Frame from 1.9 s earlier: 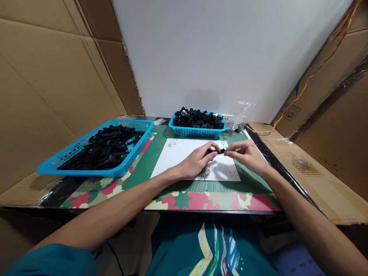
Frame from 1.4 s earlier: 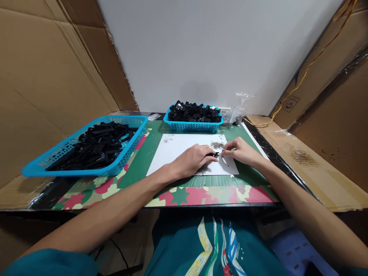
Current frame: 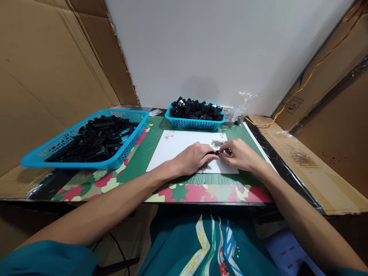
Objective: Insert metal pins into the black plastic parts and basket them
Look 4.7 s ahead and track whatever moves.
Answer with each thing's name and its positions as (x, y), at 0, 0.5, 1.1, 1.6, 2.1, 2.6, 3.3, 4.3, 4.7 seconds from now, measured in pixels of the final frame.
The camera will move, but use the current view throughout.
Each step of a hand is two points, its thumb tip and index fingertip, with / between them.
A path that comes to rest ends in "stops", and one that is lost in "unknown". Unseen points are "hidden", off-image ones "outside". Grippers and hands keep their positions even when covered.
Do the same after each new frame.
black plastic part: (216, 153) (216, 153) (214, 153) (214, 153) (213, 149) (202, 130) (201, 129) (205, 134) (207, 127)
left hand: (219, 158)/(217, 157) (218, 158)/(216, 157) (217, 157)/(219, 155) (217, 157)/(218, 157) (217, 152)/(217, 154) (207, 131)/(209, 128) (203, 131)/(205, 135) (211, 135)/(209, 140) (210, 131)/(204, 137)
right hand: (223, 155)/(220, 159) (225, 150)/(222, 154) (224, 135)/(226, 143) (220, 138)/(225, 142) (219, 138)/(226, 144) (231, 130)/(228, 135) (207, 149)/(206, 151) (208, 132)/(211, 137) (209, 135)/(203, 134)

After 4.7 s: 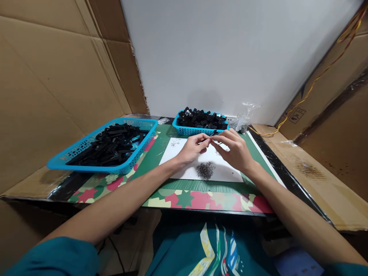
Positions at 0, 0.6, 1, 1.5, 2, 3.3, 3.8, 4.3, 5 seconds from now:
black plastic part: (213, 135) (213, 134) (214, 135) (211, 131) (213, 133) (214, 151) (219, 156) (218, 156) (214, 156)
left hand: (216, 139)/(210, 145) (215, 140)/(212, 145) (213, 141)/(211, 147) (211, 139)/(208, 131) (212, 143)/(211, 127) (216, 154)/(213, 152) (215, 159)/(213, 158) stops
right hand: (214, 142)/(209, 142) (217, 142)/(214, 145) (214, 141)/(213, 145) (222, 140)/(220, 144) (218, 142)/(216, 149) (219, 152)/(216, 154) (222, 142)/(217, 145) (211, 143)/(218, 147) (209, 146)/(217, 150)

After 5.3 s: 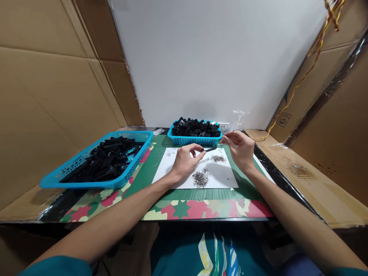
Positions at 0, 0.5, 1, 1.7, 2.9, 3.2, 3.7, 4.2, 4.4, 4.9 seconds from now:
black plastic part: (206, 150) (198, 116) hidden hidden hidden hidden hidden hidden hidden hidden
left hand: (206, 152)/(203, 152) (197, 115)/(195, 115) (199, 113)/(194, 120) (137, 155)/(128, 158) (209, 155)/(207, 155) (214, 152)/(210, 153) (214, 150)/(210, 153) (215, 152)/(211, 155) (216, 154)/(214, 156) (218, 154)/(215, 161)
right hand: (223, 138)/(224, 138) (217, 145)/(216, 147) (223, 142)/(221, 145) (222, 154)/(222, 158) (228, 153)/(231, 155) (218, 148)/(222, 150) (210, 153)/(214, 153) (216, 150)/(214, 151) (214, 154)/(210, 153) (216, 152)/(216, 153)

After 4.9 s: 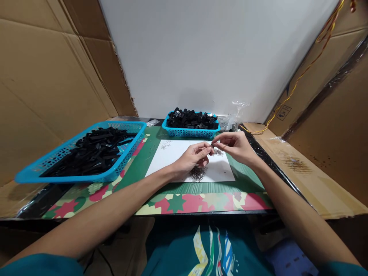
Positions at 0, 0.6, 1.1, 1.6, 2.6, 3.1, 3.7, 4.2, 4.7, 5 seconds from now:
black plastic part: (211, 146) (206, 141) (208, 147) (211, 156) (211, 156) (210, 154) (209, 155) stops
left hand: (215, 147)/(212, 154) (212, 147)/(211, 151) (214, 151)/(213, 148) (212, 155)/(210, 162) (212, 156)/(210, 163) (212, 153)/(209, 162) (210, 153)/(208, 160) (206, 152)/(204, 158) stops
right hand: (213, 146)/(213, 146) (211, 145)/(211, 147) (217, 139)/(219, 141) (213, 158)/(220, 157) (213, 157)/(216, 157) (212, 156)/(215, 156) (212, 151)/(216, 156) (217, 141)/(218, 147) (210, 145)/(214, 148) (209, 147)/(214, 149)

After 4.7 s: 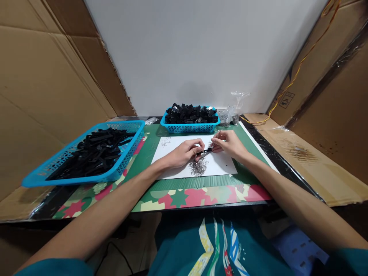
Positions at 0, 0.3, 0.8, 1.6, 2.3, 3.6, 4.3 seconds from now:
black plastic part: (206, 151) (206, 151) (206, 149) (195, 128) (200, 132) (205, 142) (204, 136)
left hand: (205, 148)/(203, 152) (205, 146)/(203, 152) (205, 143)/(202, 149) (198, 135)/(192, 133) (200, 136)/(199, 142) (208, 142)/(202, 150) (204, 140)/(206, 145)
right hand: (209, 139)/(213, 142) (208, 141)/(214, 143) (208, 137)/(211, 141) (206, 157)/(205, 159) (210, 157)/(209, 158) (205, 144)/(209, 144) (206, 143)/(209, 146)

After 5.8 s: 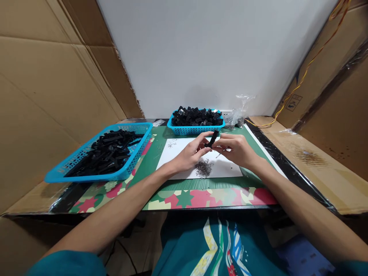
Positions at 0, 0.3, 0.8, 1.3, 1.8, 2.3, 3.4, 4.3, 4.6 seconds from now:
black plastic part: (213, 139) (214, 141) (214, 139) (214, 139) (211, 147) (216, 148) (219, 154) (187, 96) hidden
left hand: (212, 148)/(215, 134) (212, 150)/(217, 136) (212, 149)/(216, 134) (214, 150)/(216, 134) (215, 143)/(225, 145) (215, 150)/(213, 148) (216, 156)/(216, 156) (184, 95)/(181, 98) (193, 103)/(190, 104)
right hand: (215, 146)/(212, 151) (214, 148)/(213, 154) (217, 149)/(215, 152) (214, 152)/(216, 154) (218, 145)/(216, 145) (220, 148)/(220, 150) (212, 146)/(217, 148) (226, 129)/(227, 131) (223, 132)/(224, 134)

